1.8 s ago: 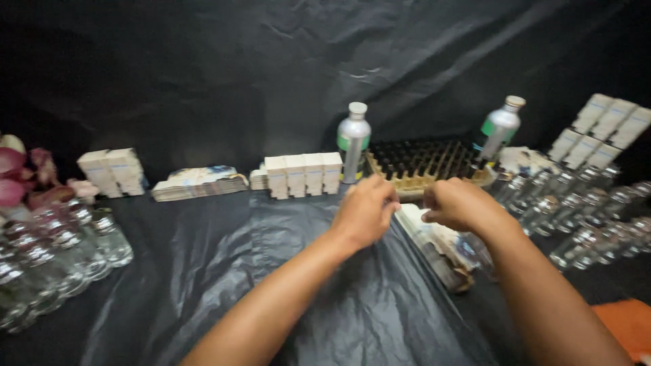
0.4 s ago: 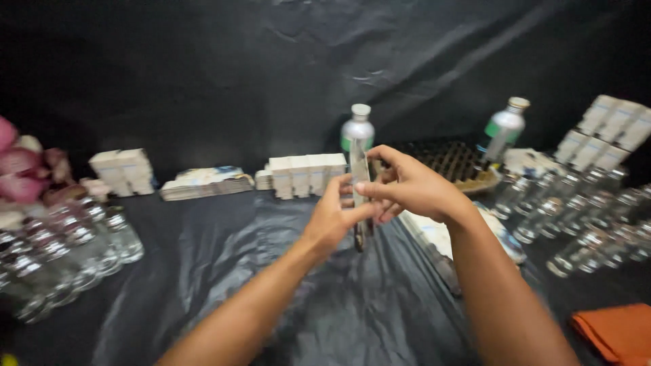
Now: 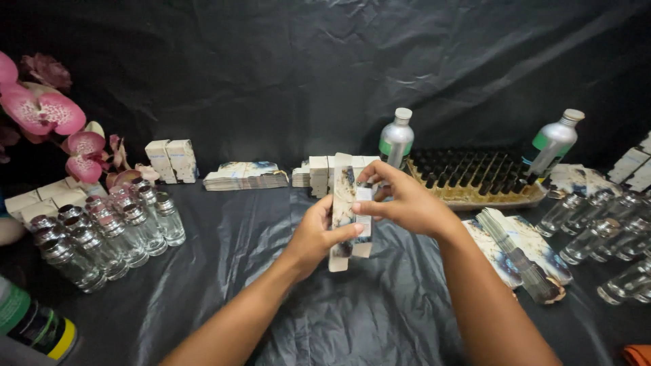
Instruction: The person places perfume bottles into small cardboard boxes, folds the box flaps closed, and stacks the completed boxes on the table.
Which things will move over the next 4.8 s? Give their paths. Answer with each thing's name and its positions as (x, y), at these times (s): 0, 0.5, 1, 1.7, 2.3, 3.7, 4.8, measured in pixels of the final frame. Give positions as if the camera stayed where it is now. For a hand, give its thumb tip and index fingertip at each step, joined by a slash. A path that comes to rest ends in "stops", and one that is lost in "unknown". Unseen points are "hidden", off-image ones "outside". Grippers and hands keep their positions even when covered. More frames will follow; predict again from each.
small printed cardboard perfume box: (349, 213) (330, 223) (321, 221) (321, 225) (320, 225) (329, 225) (328, 233)
left hand: (369, 229)/(360, 204) (342, 214)/(331, 214) (331, 211)/(325, 214) (332, 213)/(325, 216) (331, 213)/(327, 214) (334, 218)/(330, 208) (335, 214)/(329, 225)
right hand: (352, 208)/(359, 183) (350, 200)/(352, 202) (333, 232)/(339, 229) (339, 209)/(344, 210) (331, 232)/(337, 227) (350, 187)/(361, 163) (341, 205)/(347, 211)

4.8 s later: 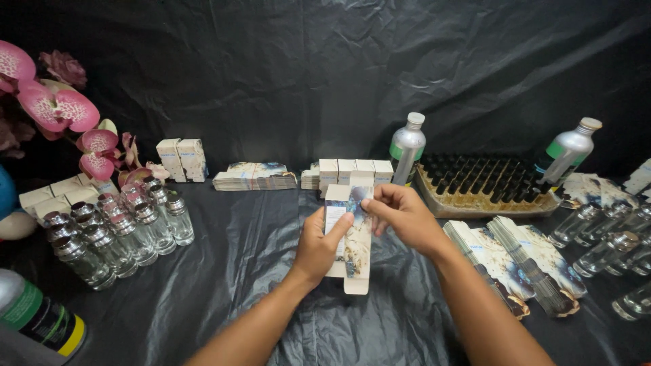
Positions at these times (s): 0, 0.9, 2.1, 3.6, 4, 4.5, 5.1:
left hand: (355, 215)/(349, 226) (352, 211)/(345, 224) (349, 209)/(342, 223) (372, 244)/(347, 205) (368, 247)/(342, 207) (369, 248)/(344, 202) (370, 249)/(346, 202)
right hand: (362, 206)/(367, 212) (355, 220)/(361, 225) (351, 241)/(359, 245) (373, 162)/(358, 181) (350, 180)/(350, 190) (367, 185)/(352, 184) (369, 187)/(358, 189)

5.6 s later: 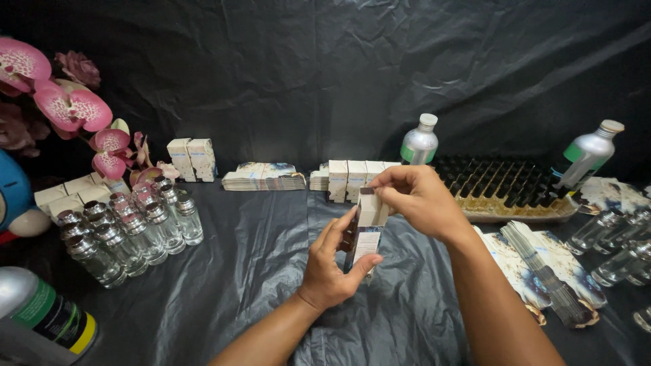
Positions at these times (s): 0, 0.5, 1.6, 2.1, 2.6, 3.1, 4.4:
left hand: (380, 256)/(355, 207) (381, 257)/(358, 208) (382, 257)/(357, 208) (381, 257)/(357, 208) (381, 257)/(357, 208) (382, 258)/(357, 207) (379, 252)/(369, 219)
right hand: (380, 190)/(367, 194) (379, 193)/(368, 196) (367, 190)/(371, 198) (361, 192)/(372, 198) (361, 192)/(371, 198) (372, 204)/(369, 193) (376, 199)/(363, 181)

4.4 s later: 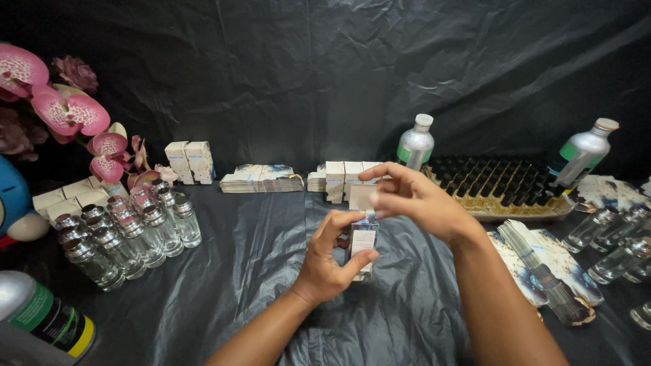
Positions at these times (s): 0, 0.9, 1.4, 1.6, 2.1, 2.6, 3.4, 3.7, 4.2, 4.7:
small printed cardboard perfume box: (362, 242) (357, 242) (351, 236) (352, 228) (346, 203) (363, 227) (456, 237) (465, 234) (450, 235) (377, 233)
small perfume bottle with black cap: hidden hidden hidden hidden hidden hidden hidden hidden (509, 199) (404, 175)
left hand: (375, 251)/(365, 218) (370, 247)/(344, 207) (363, 232)/(338, 205) (342, 214)/(318, 209) (342, 218)/(338, 195) (375, 246)/(366, 219) (462, 253)/(450, 229) (470, 249)/(457, 228) (453, 250)/(440, 226) (382, 247)/(374, 216)
right hand: (371, 199)/(359, 181) (354, 211)/(357, 207) (356, 233)/(349, 196) (363, 245)/(357, 204) (369, 210)/(382, 156) (385, 239)/(375, 190) (521, 198)/(516, 190) (525, 202)/(515, 191) (515, 193)/(514, 186) (424, 167)/(422, 150)

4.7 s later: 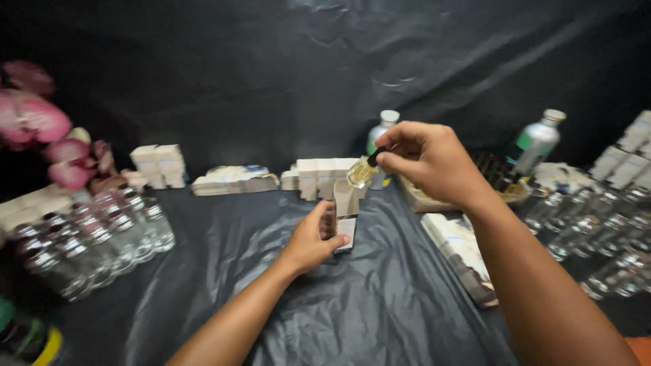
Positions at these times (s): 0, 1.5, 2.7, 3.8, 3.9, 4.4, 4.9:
small printed cardboard perfume box: (346, 228) (313, 237) (313, 237) (314, 242) stops
left hand: (351, 241)/(343, 211) (319, 248)/(311, 216) (316, 244)/(321, 214) (318, 246)/(322, 219) stops
right hand: (382, 161)/(379, 146) (313, 216)/(310, 193) (312, 178)/(305, 192) (313, 199)/(308, 199) stops

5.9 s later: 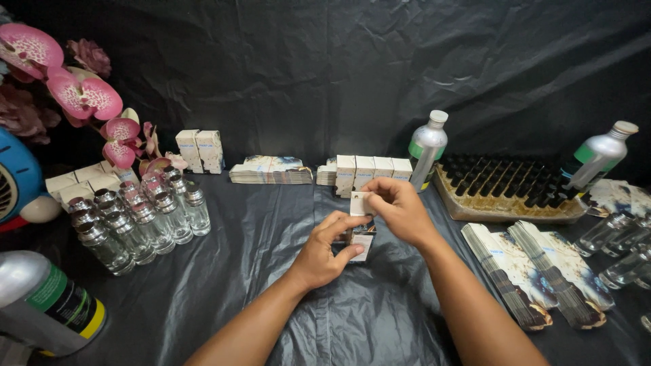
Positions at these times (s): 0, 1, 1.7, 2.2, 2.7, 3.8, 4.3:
small printed cardboard perfume box: (360, 241) (359, 241) (355, 237) (354, 234) (352, 232) (324, 174) (328, 175)
left hand: (364, 245)/(370, 220) (362, 247)/(370, 219) (357, 243)/(348, 216) (357, 242)/(342, 216) (374, 258)/(342, 213) (323, 177)/(324, 155) (327, 177)/(330, 155)
right hand: (364, 195)/(358, 195) (364, 195)/(358, 194) (359, 220)/(361, 215) (358, 232)/(358, 224) (354, 238)/(356, 212) (376, 202)/(368, 158) (374, 202)/(365, 159)

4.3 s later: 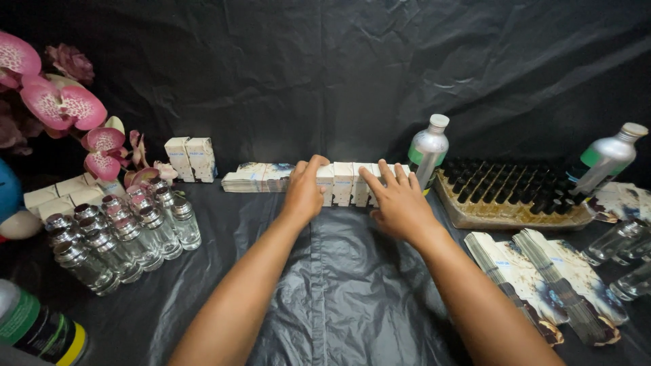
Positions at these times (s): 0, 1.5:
right hand: (374, 215)/(364, 169) (369, 218)/(350, 169)

